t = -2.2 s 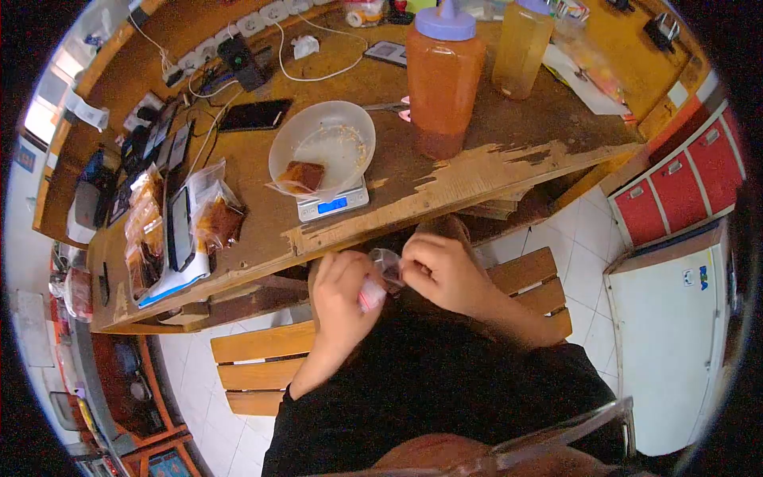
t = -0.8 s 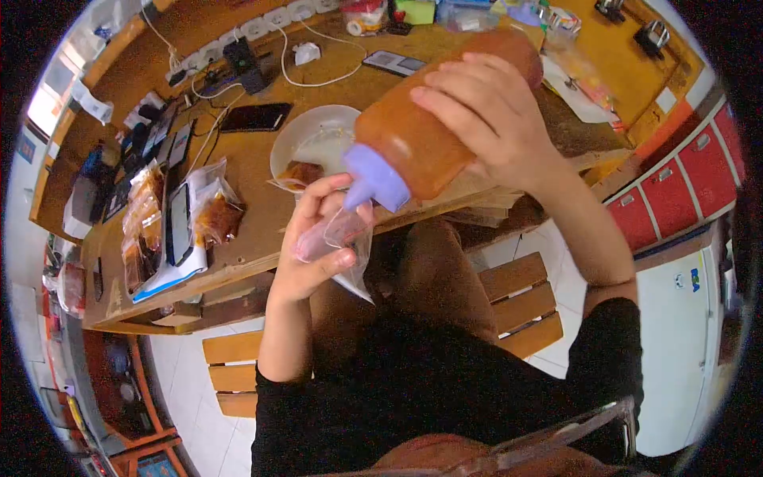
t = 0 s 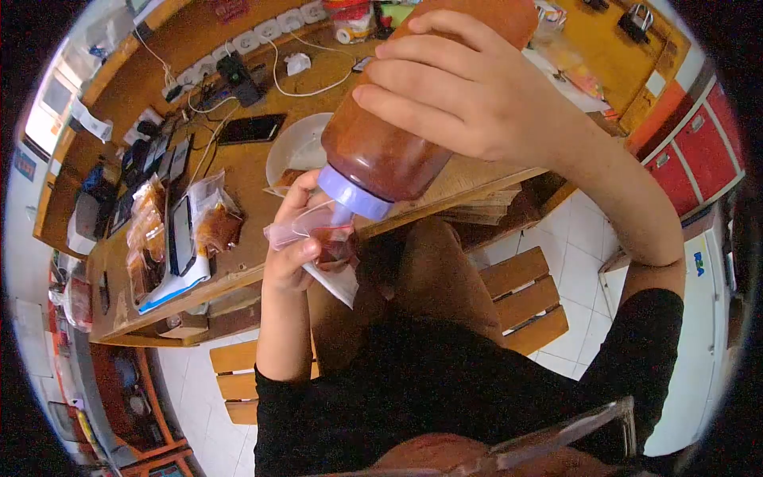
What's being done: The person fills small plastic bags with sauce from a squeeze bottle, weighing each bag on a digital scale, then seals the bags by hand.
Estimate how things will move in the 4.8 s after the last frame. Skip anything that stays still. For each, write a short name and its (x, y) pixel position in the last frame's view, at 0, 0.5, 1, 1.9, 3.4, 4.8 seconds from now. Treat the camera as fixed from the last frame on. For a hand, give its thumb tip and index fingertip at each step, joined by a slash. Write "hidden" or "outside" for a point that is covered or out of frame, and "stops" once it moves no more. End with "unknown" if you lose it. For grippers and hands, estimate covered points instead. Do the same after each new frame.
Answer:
orange sauce squeeze bottle with purple cap: (411, 110) (419, 107) (429, 80) (427, 91) (441, 90) (441, 90)
bundle of empty clear zip bags: (312, 256) (309, 221) (325, 190) (334, 141) (313, 261) hidden
small clear zip bag for sauce: (287, 180) hidden hidden hidden (357, 231) (230, 215)
small clear zip bag for sauce: (335, 242) (337, 207) (353, 172) (350, 135) (355, 147) (358, 142)
left hand: (317, 245)/(325, 169) (319, 191)/(315, 141) (348, 165)/(341, 124) (354, 138)/(337, 105) (346, 239)/(340, 236) (204, 229)/(199, 227)
right hand: (413, 115)/(376, 94) (427, 130)/(394, 73) (432, 106)/(408, 54) (410, 105)/(435, 54) (368, 225)/(361, 217) (377, 139)/(391, 106)

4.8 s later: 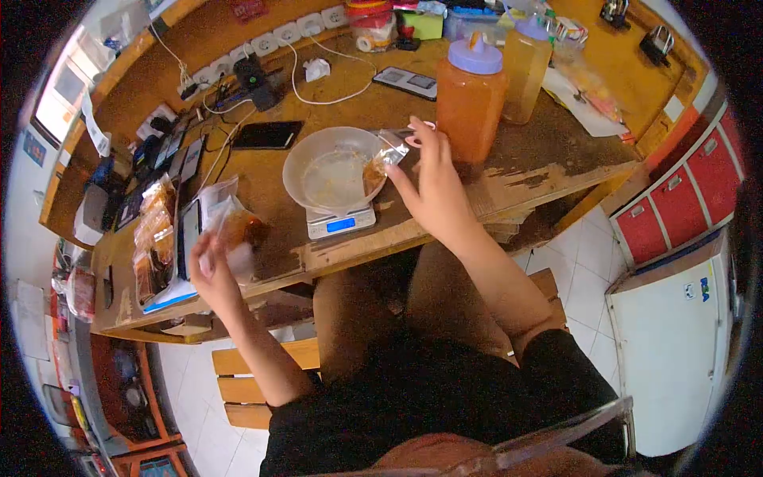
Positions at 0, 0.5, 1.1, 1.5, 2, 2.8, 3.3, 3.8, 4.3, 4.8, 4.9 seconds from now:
bundle of empty clear zip bags: hidden (305, 230) (337, 273) (322, 283) (350, 310) (354, 302) (356, 298) (364, 308) (351, 300) (393, 297) (373, 287)
small clear zip bag for sauce: (381, 163) (362, 203) (380, 247) (383, 258) (375, 273) (238, 223) (245, 228) stops
small clear zip bag for sauce: hidden hidden hidden hidden hidden hidden hidden (365, 260) (371, 264) (406, 267) (388, 261)
left hand: (214, 239)/(209, 236) (335, 213)/(312, 183) (365, 249)/(361, 247) (351, 252)/(346, 255) (370, 267)/(362, 273) (206, 234)/(192, 228) (372, 305)/(373, 250) (383, 282)/(369, 274) (362, 281)/(356, 279) (397, 283)/(398, 239) (403, 278)/(383, 229)
right hand: (399, 159)/(416, 126) (375, 189)/(374, 148) (390, 243)/(384, 236) (397, 247)/(390, 242) (380, 272)/(378, 266) (410, 233)/(412, 230) (393, 286)/(383, 276) (390, 285)/(394, 274) (392, 280)/(394, 265) (408, 275)/(411, 257) (442, 203)/(458, 190)

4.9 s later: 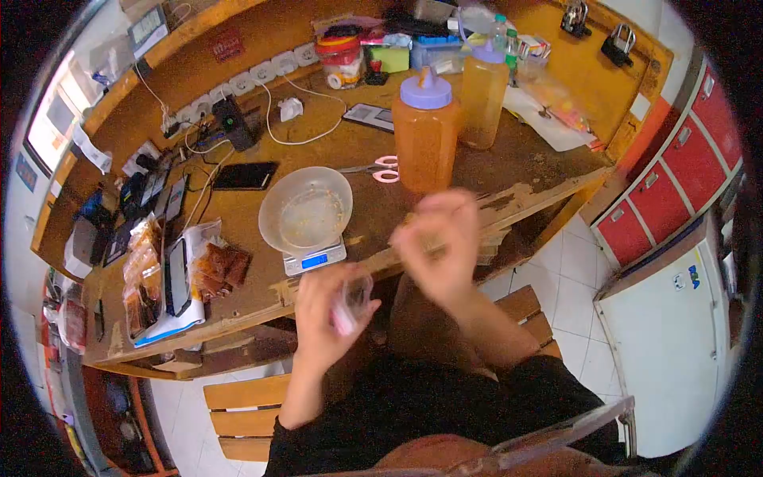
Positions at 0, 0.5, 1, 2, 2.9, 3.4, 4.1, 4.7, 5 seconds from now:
orange sauce squeeze bottle with purple cap: (426, 143) (377, 189) (372, 170) (372, 155) (389, 153) stops
bundle of empty clear zip bags: (343, 316) (305, 299) (290, 312) (277, 250) (333, 339) (349, 337) (362, 339) (365, 327) (309, 293)
small clear zip bag for sauce: (358, 292) (328, 278) (313, 295) (300, 239) (290, 243) stops
small clear zip bag for sauce: hidden hidden hidden hidden hidden (362, 301) (361, 298) (376, 299) (327, 277)
left hand: (373, 306)/(348, 263) (345, 309)/(317, 232) (302, 311)/(301, 226) (291, 234)/(282, 178) (345, 335)/(337, 284) (371, 315)/(360, 310) (368, 323)/(362, 314) (378, 315)/(363, 276) (357, 296)/(320, 248)
right hand: (401, 234)/(414, 222) (386, 204)/(391, 135) (383, 175)/(340, 166) (383, 190)/(357, 116) (353, 332)/(344, 319) (365, 320)/(375, 308) (379, 326)/(383, 316) (382, 301)/(370, 281) (365, 162)/(401, 119)

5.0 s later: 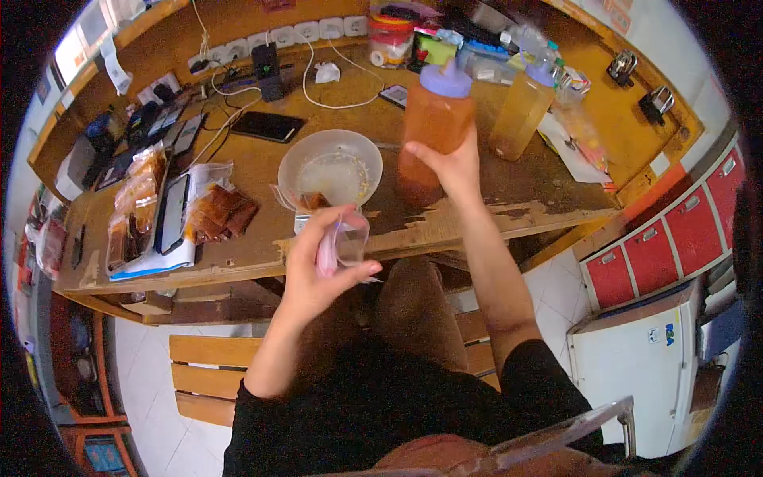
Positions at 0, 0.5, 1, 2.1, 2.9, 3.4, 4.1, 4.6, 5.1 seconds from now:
bundle of empty clear zip bags: (328, 254) (321, 253) (320, 262) (360, 172) (304, 244) (322, 299) (312, 315) (255, 239) (314, 276)
small clear zip bag for sauce: (309, 199) hidden hidden hidden (349, 229) (379, 284) (357, 279) (232, 192) (236, 195)
small clear zip bag for sauce: (351, 242) (346, 241) (346, 238) (372, 170) (368, 186) (368, 186) (368, 186) (359, 185) (365, 251)
left hand: (378, 267)/(351, 210) (359, 264)/(343, 177) (344, 248)/(350, 167) (373, 186)/(377, 142) (326, 229)/(329, 213) (357, 281)/(355, 277) (333, 283)/(330, 282) (276, 220)/(247, 192) (351, 266)/(344, 257)
right hand: (410, 139)/(453, 109) (453, 147)/(431, 114) (452, 109)/(442, 97) (429, 155)/(451, 106) (359, 238)/(367, 205) (389, 273)/(378, 273) (383, 267)/(387, 265) (364, 184)/(361, 175) (373, 254)/(385, 203)

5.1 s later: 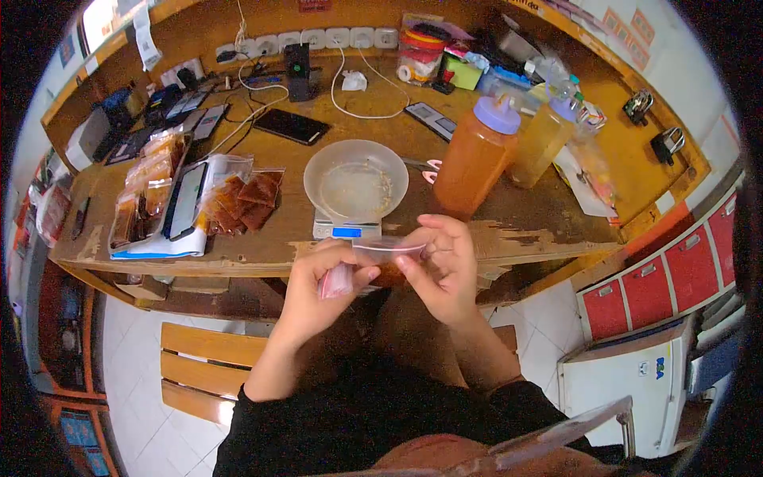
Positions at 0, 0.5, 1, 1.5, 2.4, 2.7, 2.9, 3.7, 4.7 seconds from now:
orange sauce squeeze bottle with purple cap: (475, 160) (475, 160) (475, 160) (475, 160) (475, 160) (475, 160) (475, 160) (475, 160) (497, 155)
bundle of empty clear zip bags: (335, 281) (332, 286) (351, 314) (253, 257) (367, 309) (369, 312) (378, 311) (356, 285) (360, 271)
small clear zip bag for sauce: (387, 262) (387, 272) (392, 286) (310, 239) (280, 241) stops
small clear zip bag for sauce: hidden hidden hidden hidden (395, 278) (396, 278) (388, 277) (383, 269) (391, 238)
left hand: (373, 275)/(367, 265) (368, 275)/(361, 271) (381, 286)/(371, 282) (274, 227)/(275, 233) (381, 283)/(367, 266) (391, 292)/(386, 286) (381, 291)/(374, 289) (387, 287)/(377, 247) (393, 263)/(395, 202)
right hand: (399, 265)/(417, 217) (397, 270)/(386, 265) (386, 284)/(386, 277) (393, 272)/(432, 288) (404, 283)/(409, 276) (398, 295)/(400, 288) (405, 281)/(410, 282) (456, 205)/(500, 190) (508, 168)/(487, 142)

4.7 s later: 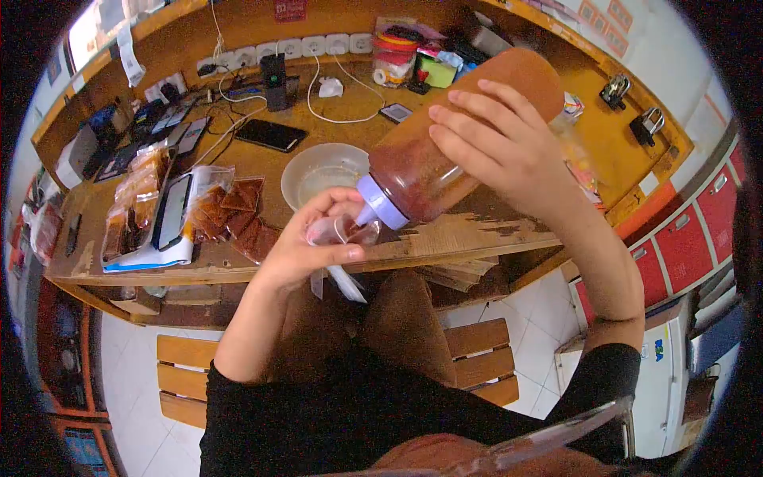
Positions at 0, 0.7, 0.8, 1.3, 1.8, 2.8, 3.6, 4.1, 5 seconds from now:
orange sauce squeeze bottle with purple cap: (453, 143) (451, 135) (444, 140) (440, 154) stops
bundle of empty clear zip bags: (331, 265) (330, 254) (328, 247) (299, 204) (327, 308) (321, 298) (348, 315) (362, 318) (337, 263)
small clear zip bag for sauce: (360, 233) (355, 219) (352, 215) (313, 193) (294, 207) stops
small clear zip bag for sauce: hidden hidden hidden hidden hidden (358, 252) (363, 278) (362, 276) (366, 251)
left hand: (362, 255)/(363, 198) (352, 236)/(358, 179) (352, 228)/(356, 174) (325, 201)/(305, 173) (349, 299)/(339, 247) (344, 281)/(331, 263) (374, 303)/(363, 291) (366, 301)/(359, 297) (376, 272)/(361, 227)
right hand: (466, 155)/(442, 131) (466, 145)/(438, 112) (457, 147)/(437, 110) (418, 171)/(452, 128) (359, 298)/(354, 267) (386, 273)/(392, 266) (374, 301)/(375, 292) (377, 303)/(380, 299) (431, 172)/(483, 148)

